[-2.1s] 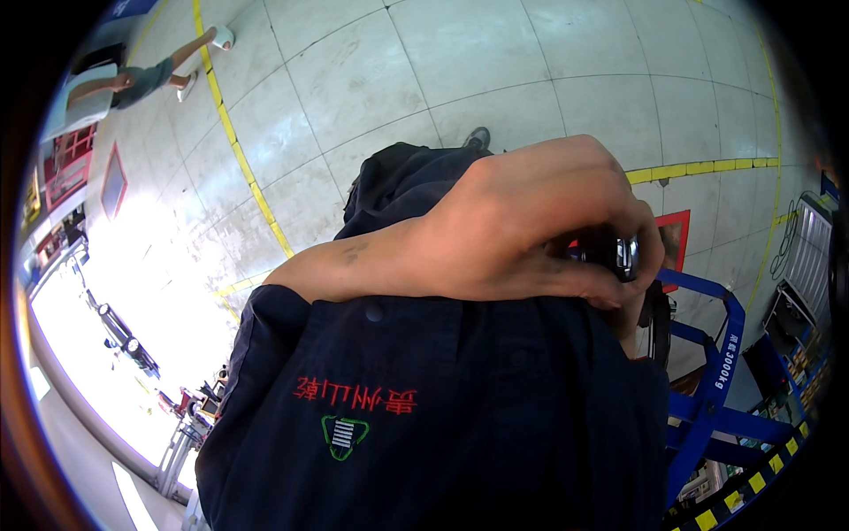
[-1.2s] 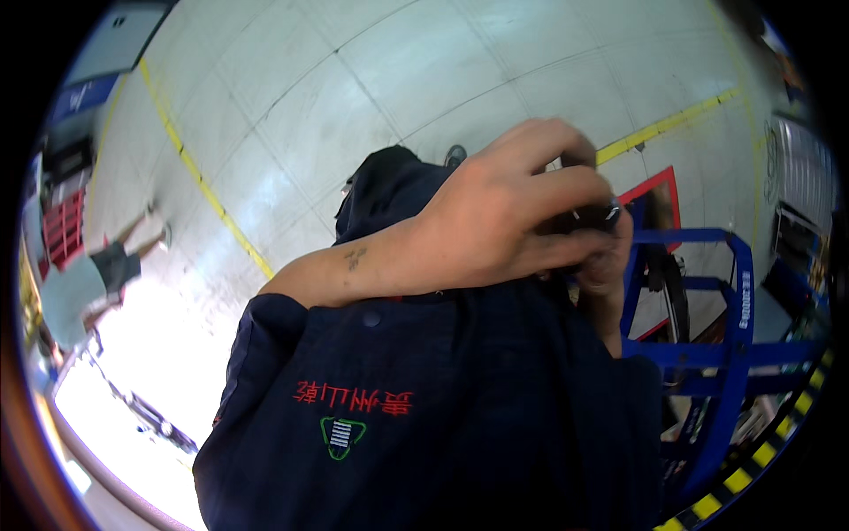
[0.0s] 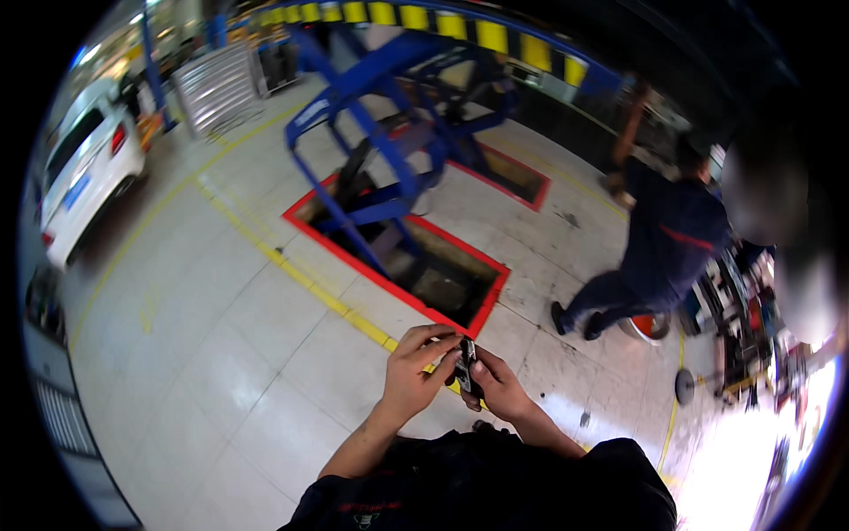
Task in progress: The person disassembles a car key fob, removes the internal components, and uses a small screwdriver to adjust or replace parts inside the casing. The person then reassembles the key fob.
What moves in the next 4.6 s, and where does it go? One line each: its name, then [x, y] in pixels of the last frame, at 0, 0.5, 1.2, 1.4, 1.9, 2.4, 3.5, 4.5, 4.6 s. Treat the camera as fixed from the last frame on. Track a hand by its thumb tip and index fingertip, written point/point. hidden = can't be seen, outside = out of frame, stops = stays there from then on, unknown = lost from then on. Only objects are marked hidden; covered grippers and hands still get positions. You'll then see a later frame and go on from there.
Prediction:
black and silver car key fob: [468, 368] [643, 417] [718, 445] [721, 463] [729, 473] [736, 453] [737, 440] [671, 498] [662, 508]
left hand: [451, 354]/[454, 338] [648, 400]/[651, 396] [714, 427]/[715, 428] [726, 451]/[724, 450] [729, 474]/[731, 462] [734, 457]/[737, 439] [734, 448]/[737, 430] [665, 518]/[662, 498] [657, 525]/[656, 506]
right hand: [471, 359]/[450, 357] [641, 413]/[632, 406] [722, 447]/[717, 431] [723, 464]/[714, 457] [736, 475]/[725, 474] unknown

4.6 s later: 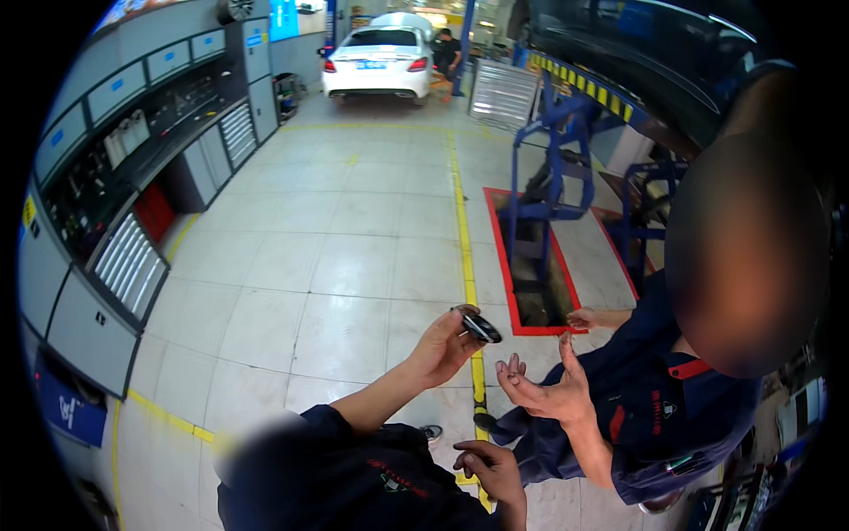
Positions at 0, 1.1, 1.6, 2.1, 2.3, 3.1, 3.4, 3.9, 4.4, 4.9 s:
black and silver car key fob: [478, 325] [359, 256] hidden hidden hidden hidden hidden hidden hidden hidden
left hand: [454, 309]/[477, 312] [345, 240]/[363, 246] [336, 217]/[360, 216] [357, 258]/[362, 258] [354, 266]/[357, 261] [327, 262]/[330, 268] [295, 258]/[298, 262] [310, 230]/[313, 234] [282, 255]/[281, 254] [253, 281]/[253, 282]
right hand: [464, 457]/[456, 446] [349, 287]/[337, 272] [361, 310]/[357, 310] [358, 323]/[358, 323] [367, 317]/[368, 309] [382, 242]/[376, 239] [372, 195]/[365, 193] [355, 172]/[353, 173] [347, 182]/[346, 184] [277, 169]/[274, 169]

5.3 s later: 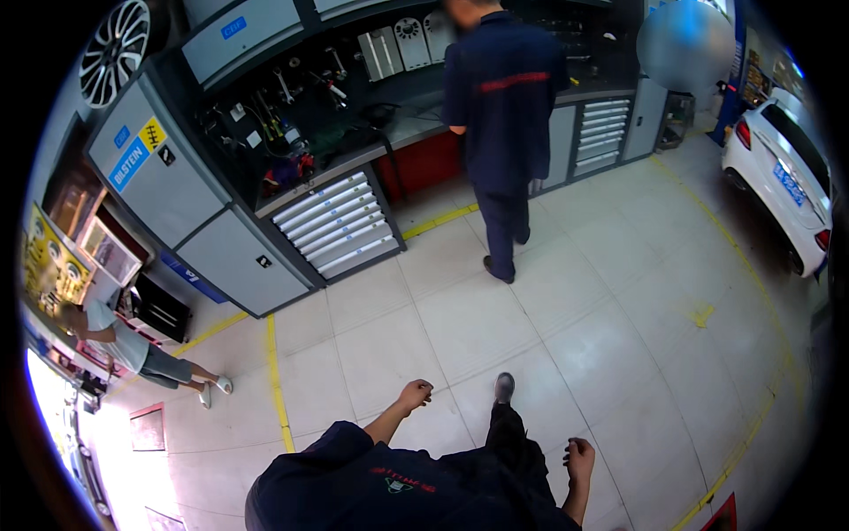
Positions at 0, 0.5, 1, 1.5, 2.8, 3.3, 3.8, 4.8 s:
grey tool cabinet drawer: [320, 196] [320, 196] [320, 196] [320, 196] hidden hidden hidden [342, 213]
left hand: [431, 387]/[432, 388] [391, 400]/[393, 400] [368, 321]/[369, 320] [337, 212]/[341, 211] [354, 184]/[358, 190] [349, 187]/[353, 194] [344, 194]/[349, 203] [311, 217]/[326, 217]
right hand: [572, 441]/[568, 440] [522, 239]/[520, 236] [435, 199]/[435, 194] [441, 175]/[444, 175] [459, 133]/[472, 139] [460, 133]/[472, 140] [459, 134]/[473, 141] [396, 189]/[390, 200]

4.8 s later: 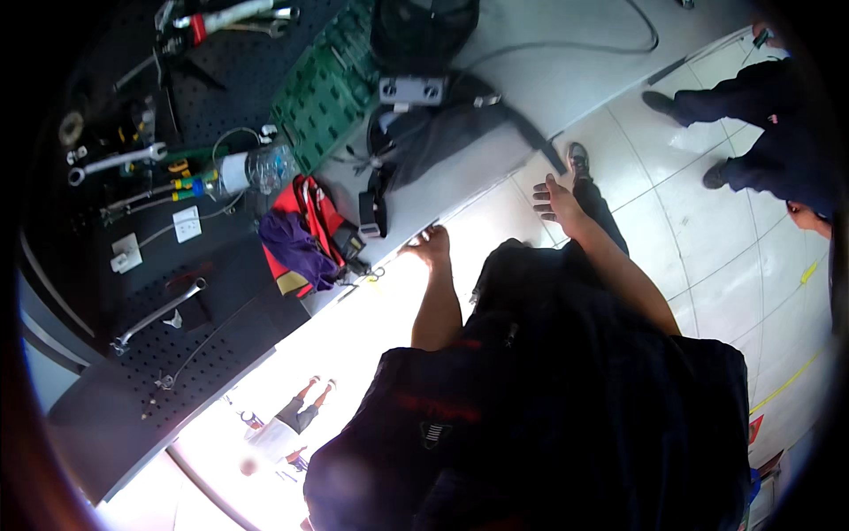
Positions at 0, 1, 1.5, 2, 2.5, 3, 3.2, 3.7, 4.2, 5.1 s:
grey tool cabinet drawer: [444, 223] [437, 289] [433, 278] [433, 278] hidden hidden hidden hidden hidden hidden
orange screwdriver set holder: hidden [504, 289] [490, 276] [648, 302] [717, 104] outside [677, 2] [687, 15] [769, 59] hidden
clear plastic cover with orange tip: hidden [488, 290] [473, 281] [629, 273] [700, 70] outside outside outside outside [577, 1]
left hand: [394, 251]/[413, 227] [496, 303]/[491, 291] [479, 294]/[472, 282] [630, 310]/[641, 273] [731, 0]/[740, 29] unknown
right hand: [546, 175]/[534, 190] [526, 296]/[532, 284] [617, 277]/[619, 261] [623, 306]/[647, 259] [686, 107]/[684, 93] [637, 26]/[673, 4] [652, 40]/[657, 11] [663, 47]/[672, 26] [746, 61]/[757, 45] unknown

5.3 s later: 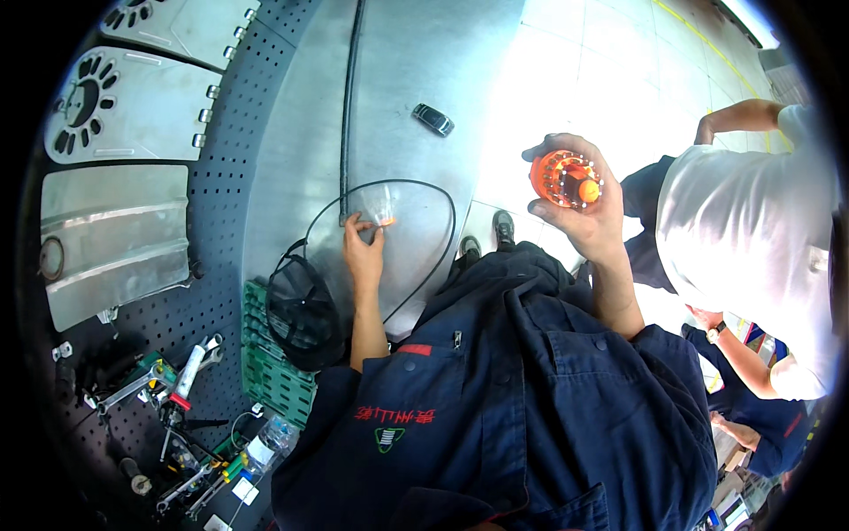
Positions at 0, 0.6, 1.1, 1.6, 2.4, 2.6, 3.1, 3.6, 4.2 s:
orange screwdriver set holder: [565, 179] [537, 213] [519, 240] [516, 230] [508, 202] [456, 197] [384, 155] stops
small metal screwdriver bit: hidden hidden hidden hidden hidden hidden [373, 205] [444, 144] hidden
left hand: [382, 232]/[360, 215] [411, 206]/[401, 193] [550, 288]/[548, 284] [557, 282]/[541, 266] [486, 232]/[474, 211] [441, 211]/[432, 201] [369, 205]/[370, 200] [436, 144]/[439, 143] [450, 126]/[417, 111]
right hand: [531, 213]/[547, 141] [504, 250]/[521, 161] [529, 261]/[520, 188] [536, 276]/[507, 160] [483, 238]/[495, 152] [446, 224]/[446, 172] [385, 173]/[383, 141] [445, 149]/[444, 142] [467, 98]/[465, 100]

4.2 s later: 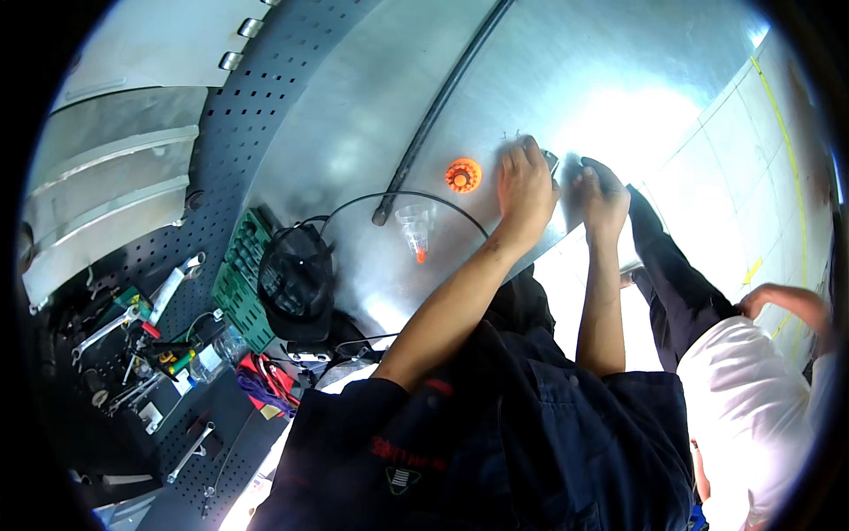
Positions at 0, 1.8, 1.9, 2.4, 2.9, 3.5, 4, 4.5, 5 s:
black and silver car key fob: [547, 165] [463, 315] [462, 313] [475, 283] [466, 278] [466, 308] [468, 337] stops
small metal screwdriver bit: hidden [488, 296] [490, 294] [496, 269] [478, 251] [489, 276] [490, 302] [491, 310] [494, 313]
left hand: [550, 177]/[528, 140] [465, 317]/[466, 244] [469, 315]/[467, 243] [485, 293]/[480, 232] [476, 275]/[469, 233] [459, 295]/[472, 245] [452, 327]/[472, 255] [457, 333]/[471, 260] [461, 336]/[471, 258]
right hand: [588, 166]/[584, 162] [508, 309]/[508, 293] [510, 308]/[508, 291] [519, 284]/[510, 267] [502, 263]/[489, 249] [509, 282]/[499, 260] [510, 311]/[504, 297] [511, 321]/[505, 306] [516, 324]/[507, 309]

